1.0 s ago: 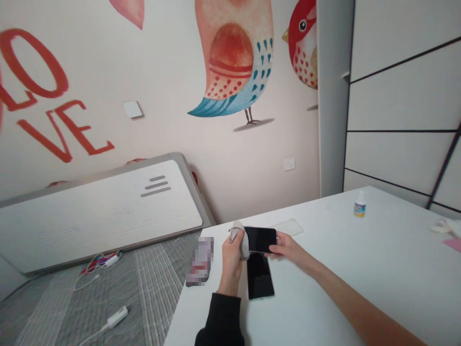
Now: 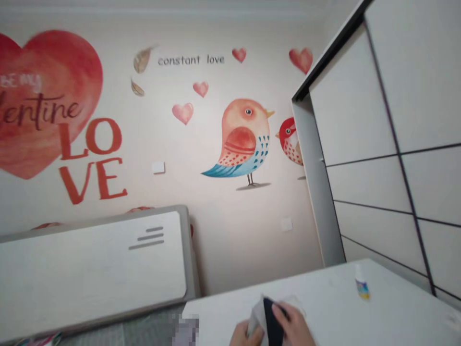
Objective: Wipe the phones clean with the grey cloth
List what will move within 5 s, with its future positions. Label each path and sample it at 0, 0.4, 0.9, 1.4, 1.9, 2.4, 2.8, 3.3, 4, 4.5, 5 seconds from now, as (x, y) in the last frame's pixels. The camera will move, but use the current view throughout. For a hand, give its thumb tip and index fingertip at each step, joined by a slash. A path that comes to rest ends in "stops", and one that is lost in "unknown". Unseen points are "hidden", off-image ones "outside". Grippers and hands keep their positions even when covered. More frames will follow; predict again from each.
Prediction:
lilac phone with black screen: (273, 324) (255, 319) (253, 322) (259, 338) (254, 314) (256, 341) (274, 318) (265, 312) (264, 323) (259, 334) (263, 327)
grey cloth: (258, 319) (229, 313) (229, 314) (249, 320) (234, 317) (246, 309) (256, 312) (244, 316) (252, 302) (245, 318) (247, 321)
left hand: (265, 304)/(264, 303) (237, 303)/(240, 306) (231, 301)/(233, 302) (257, 317)/(257, 324) (238, 302)/(242, 307) (251, 308)/(251, 322) (264, 319)/(260, 326) (249, 308)/(248, 310) (261, 315)/(260, 318) (249, 310)/(247, 307) (248, 309)/(245, 306)
right hand: (274, 297)/(273, 306) (272, 313)/(268, 314) (263, 334)/(263, 334) (270, 310)/(267, 322) (270, 317)/(264, 319) (269, 315)/(264, 331) (282, 297)/(278, 307) (275, 310)/(269, 306) outside/(257, 328) outside/(252, 342) (260, 345)/(255, 323)

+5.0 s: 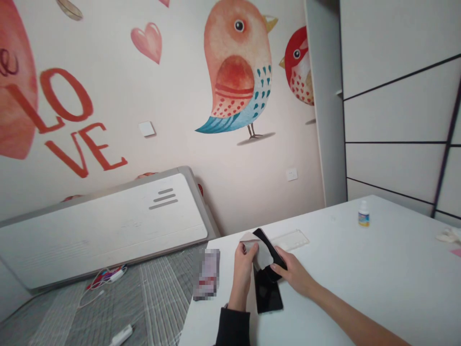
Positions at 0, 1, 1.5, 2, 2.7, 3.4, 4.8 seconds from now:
lilac phone with black screen: (271, 252) (273, 264) (273, 256) (273, 241) (282, 236) (266, 245) (278, 246)
grey cloth: (257, 249) (261, 253) (263, 252) (265, 253) (265, 257) (257, 247) (270, 265)
left hand: (257, 241)/(255, 240) (258, 241)/(256, 240) (267, 246)/(265, 243) (273, 246)/(271, 244) (265, 246)/(266, 248) (263, 244)/(263, 248) (271, 250)/(270, 252)

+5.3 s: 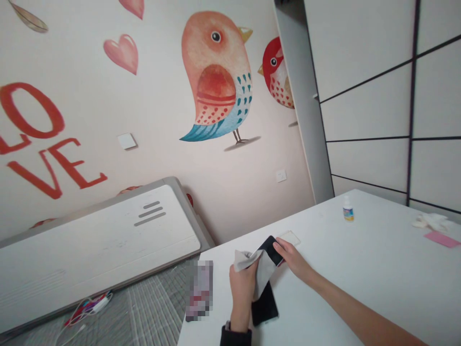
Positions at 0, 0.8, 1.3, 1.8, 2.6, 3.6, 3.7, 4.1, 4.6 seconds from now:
lilac phone with black screen: (270, 253) (265, 263) (271, 250) (274, 248) (280, 237) (283, 235) (275, 240) (243, 263) (278, 245)
grey cloth: (256, 268) (257, 264) (266, 260) (268, 257) (269, 247) (271, 249) (268, 251) (267, 251) (264, 244)
left hand: (259, 254)/(257, 258) (253, 254)/(252, 243) (279, 268)/(263, 239) (276, 267)/(275, 244) (266, 267)/(277, 249) (272, 266)/(270, 242) (274, 268)/(271, 243) (275, 266)/(273, 242) (262, 261)/(263, 239)
right hand: (273, 241)/(271, 250) (269, 248)/(267, 256) (278, 239)/(274, 244) (278, 238)/(275, 241) (283, 235)/(279, 238) (282, 234)/(278, 239) unknown

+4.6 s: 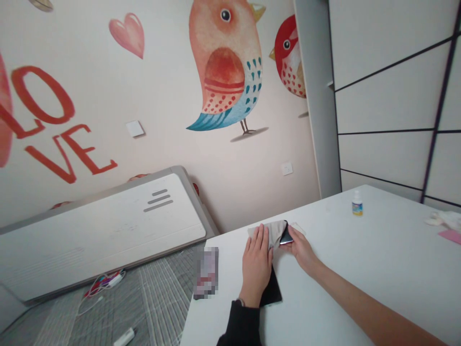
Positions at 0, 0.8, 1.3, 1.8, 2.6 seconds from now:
lilac phone with black screen: (284, 235) (257, 232) (265, 241) (267, 248) (274, 235)
grey cloth: (270, 234) (248, 226) (255, 239) (252, 229) (253, 240)
left hand: (267, 249)/(269, 228) (259, 243)/(260, 232) (264, 239)/(258, 229) (252, 237)/(254, 233) (239, 236)/(249, 229)
right hand: (287, 226)/(280, 227) (271, 246)/(264, 233) (265, 271)/(266, 225) (280, 270)/(263, 231) (276, 248)/(272, 224)

